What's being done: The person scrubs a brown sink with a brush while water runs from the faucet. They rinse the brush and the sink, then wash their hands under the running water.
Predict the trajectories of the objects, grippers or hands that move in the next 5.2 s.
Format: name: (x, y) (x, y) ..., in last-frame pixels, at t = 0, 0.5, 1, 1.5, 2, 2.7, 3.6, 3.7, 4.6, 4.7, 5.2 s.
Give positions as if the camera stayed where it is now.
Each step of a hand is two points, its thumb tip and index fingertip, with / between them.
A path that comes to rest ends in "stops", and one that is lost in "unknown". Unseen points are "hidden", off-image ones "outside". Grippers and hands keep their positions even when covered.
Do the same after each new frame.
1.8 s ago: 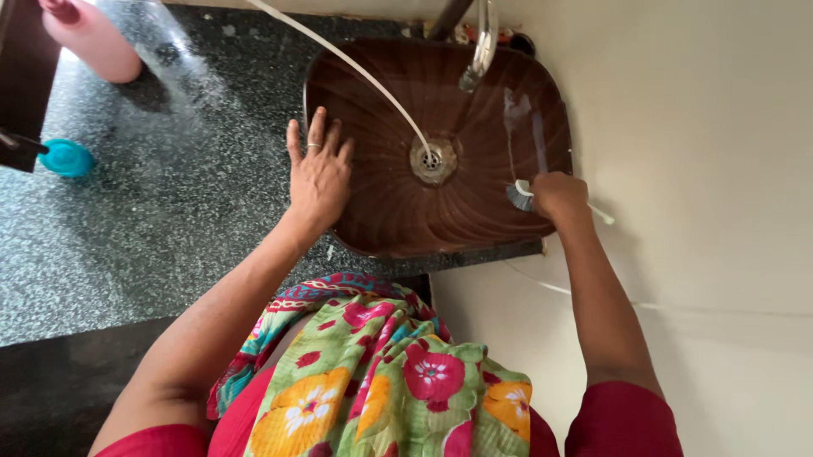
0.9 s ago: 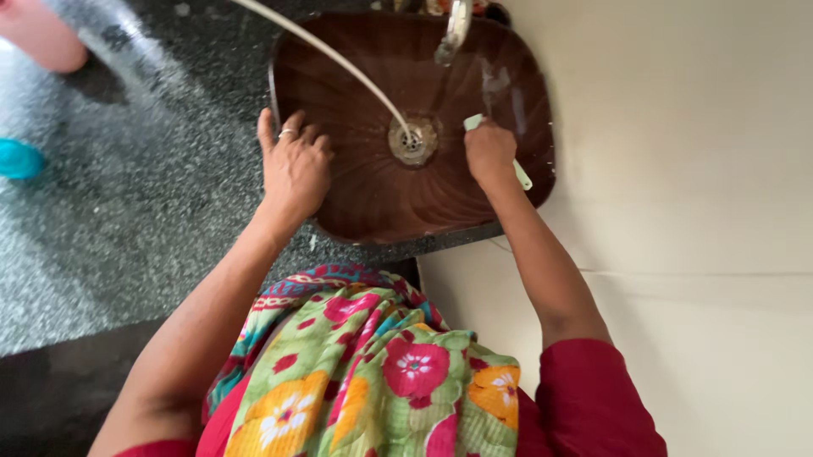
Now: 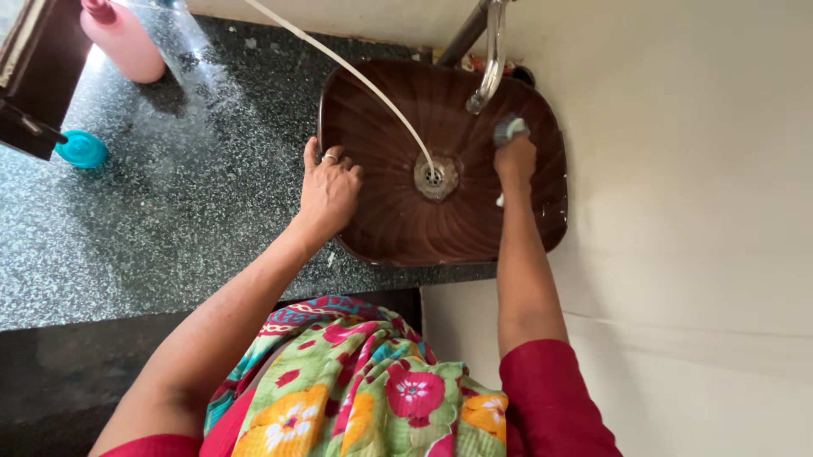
pale green scrub brush: (512, 133) (515, 116) (390, 213) (367, 195) (406, 232) (373, 230) (396, 207) stops
left hand: (351, 181)/(353, 177) (348, 181)/(352, 176) (345, 181)/(358, 142) (346, 167)/(342, 130) (356, 186)/(367, 160) (373, 227)/(366, 206) stops
right hand: (508, 146)/(509, 141) (513, 129)/(522, 126) (413, 224)/(411, 222) (371, 198)/(374, 205) (428, 256)/(430, 251) (385, 242)/(381, 224) (489, 7)/outside outside (512, 10)/(508, 12) stops

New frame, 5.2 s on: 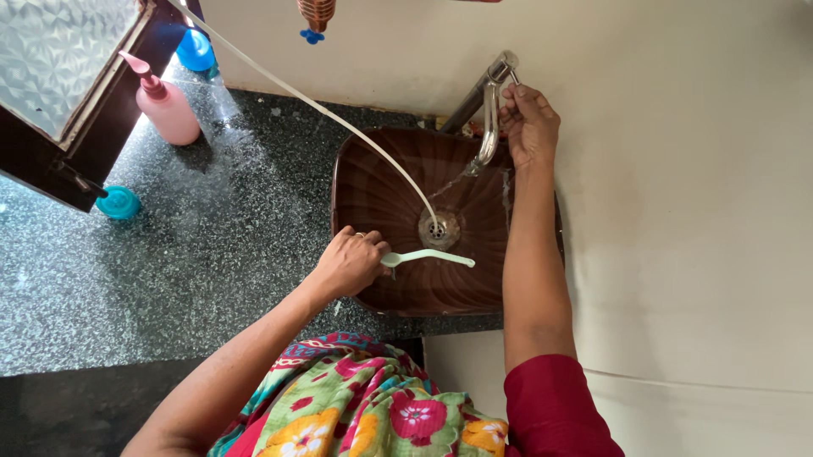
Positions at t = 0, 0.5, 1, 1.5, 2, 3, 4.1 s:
pale green scrub brush: (412, 255) (410, 264) (413, 263) (417, 255) (415, 254) (424, 234) (402, 242)
left hand: (386, 272)/(383, 255) (392, 279)/(390, 259) (403, 274)/(401, 252) (399, 259)/(398, 236) (399, 261)/(405, 229) (420, 232)/(417, 221) (392, 236)/(386, 213)
right hand: (520, 89)/(516, 89) (468, 163)/(464, 162) (476, 167)/(473, 164) (427, 195)/(419, 200) (512, 83)/(512, 72) (476, 165)/(470, 162) (486, 136)/(477, 132)

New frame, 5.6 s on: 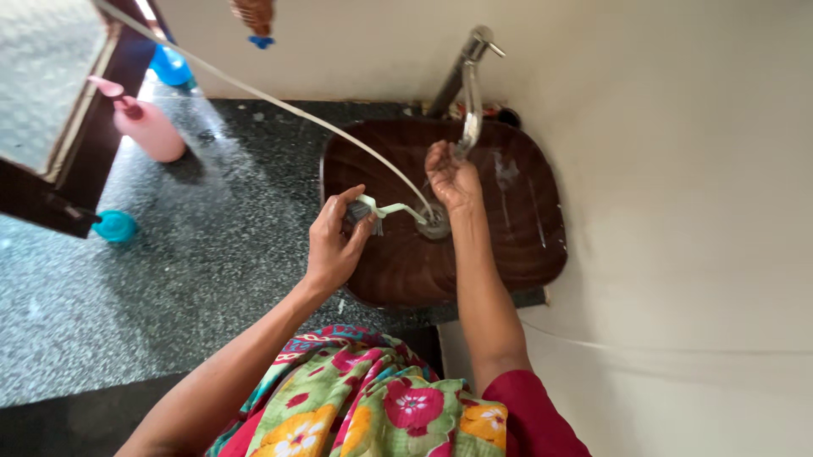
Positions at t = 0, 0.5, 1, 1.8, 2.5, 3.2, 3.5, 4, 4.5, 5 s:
pale green scrub brush: (382, 211) (320, 193) (338, 168) (360, 194) (368, 216) stops
chrome faucet lever handle: (497, 49) (497, 49) (497, 49) (497, 49) (497, 49) (497, 49) (462, 38) (472, 47) stops
left hand: (371, 216)/(361, 188) (305, 198)/(289, 173) (330, 185)/(317, 141) (342, 202)/(337, 167) (349, 216)/(348, 190) (355, 220)/(352, 195) stops
right hand: (453, 147)/(445, 145) (412, 123)/(396, 129) (389, 190)/(388, 201) (453, 172)/(441, 173) (528, 177)/(523, 173) (469, 138)/(468, 152) (474, 31)/(461, 42) (473, 50)/(475, 51) (467, 54)/(470, 55) (443, 154)/(437, 149)

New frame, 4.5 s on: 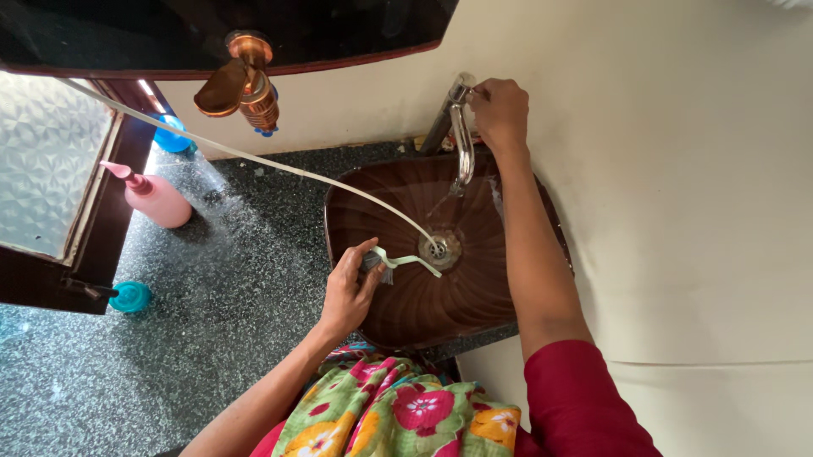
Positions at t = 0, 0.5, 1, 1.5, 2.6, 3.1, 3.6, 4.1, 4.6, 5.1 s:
pale green scrub brush: (396, 261) (397, 262) (395, 260) (394, 260) (392, 260) (392, 261) (388, 257) (391, 263) (394, 280) (394, 270)
left hand: (382, 266)/(376, 240) (383, 265)/(377, 241) (382, 265)/(375, 239) (382, 266)/(374, 238) (384, 264)/(375, 237) (380, 264)/(371, 238) (375, 261)/(367, 235) (376, 270)/(370, 243) (380, 283)/(372, 257) (381, 273)/(372, 249)
right hand: (469, 93)/(473, 94) (455, 182)/(449, 179) (476, 180)/(469, 182) (459, 78)/(455, 71) (452, 158)/(458, 151) (469, 174)/(457, 170) (443, 203)/(455, 219) (539, 278)/(543, 280) (537, 195)/(551, 181) (468, 156)/(465, 148)

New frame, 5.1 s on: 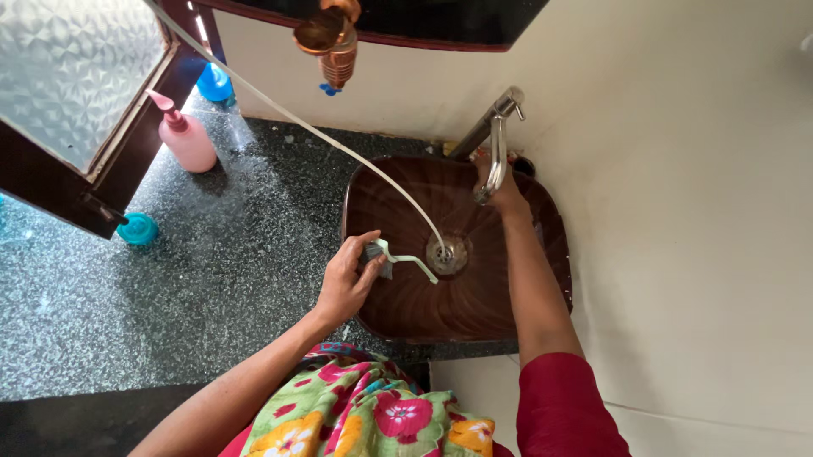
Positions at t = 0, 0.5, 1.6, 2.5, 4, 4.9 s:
pale green scrub brush: (394, 259) (391, 264) (405, 270) (345, 251) (491, 243) (497, 234)
left hand: (381, 259)/(377, 234) (374, 262)/(372, 239) (389, 275)/(390, 245) (328, 261)/(319, 228) (379, 224)/(386, 211) (414, 167)/(403, 162)
right hand: (481, 172)/(479, 163) (535, 203)/(542, 191) (397, 313)/(371, 317) (455, 180)/(448, 185) (494, 256)/(487, 252) (497, 251)/(488, 251)

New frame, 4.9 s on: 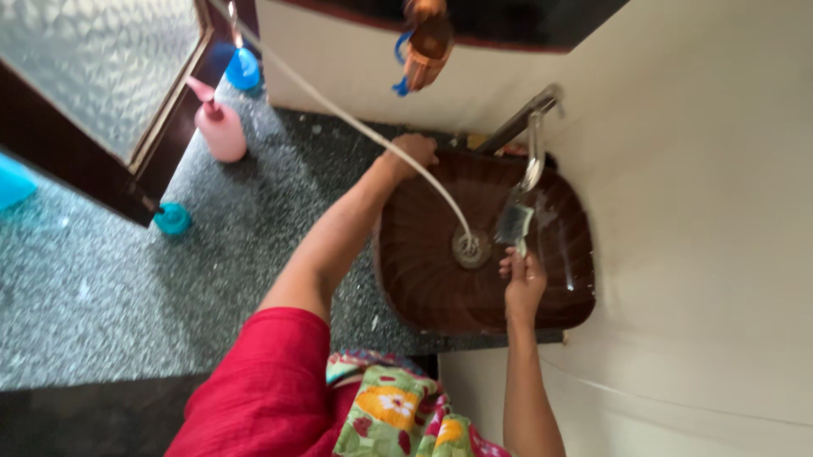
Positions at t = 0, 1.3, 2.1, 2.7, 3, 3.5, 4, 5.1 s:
pale green scrub brush: (518, 235) (556, 241) (564, 262) (559, 257) (557, 261) (547, 264) (540, 267) (521, 274)
left hand: (435, 158)/(423, 152) (500, 311)/(515, 322) (512, 154)/(515, 177) (491, 244)/(490, 228) (352, 262)/(366, 243) (315, 205)/(263, 183) (350, 146)/(324, 116) (410, 174)/(427, 149)
right hand: (518, 251)/(508, 250) (544, 259)/(531, 257) (552, 280)/(540, 276) (545, 274)/(535, 272) (545, 275)/(536, 273) (540, 279)/(530, 279) (534, 285)/(523, 282) (523, 292)/(517, 288)

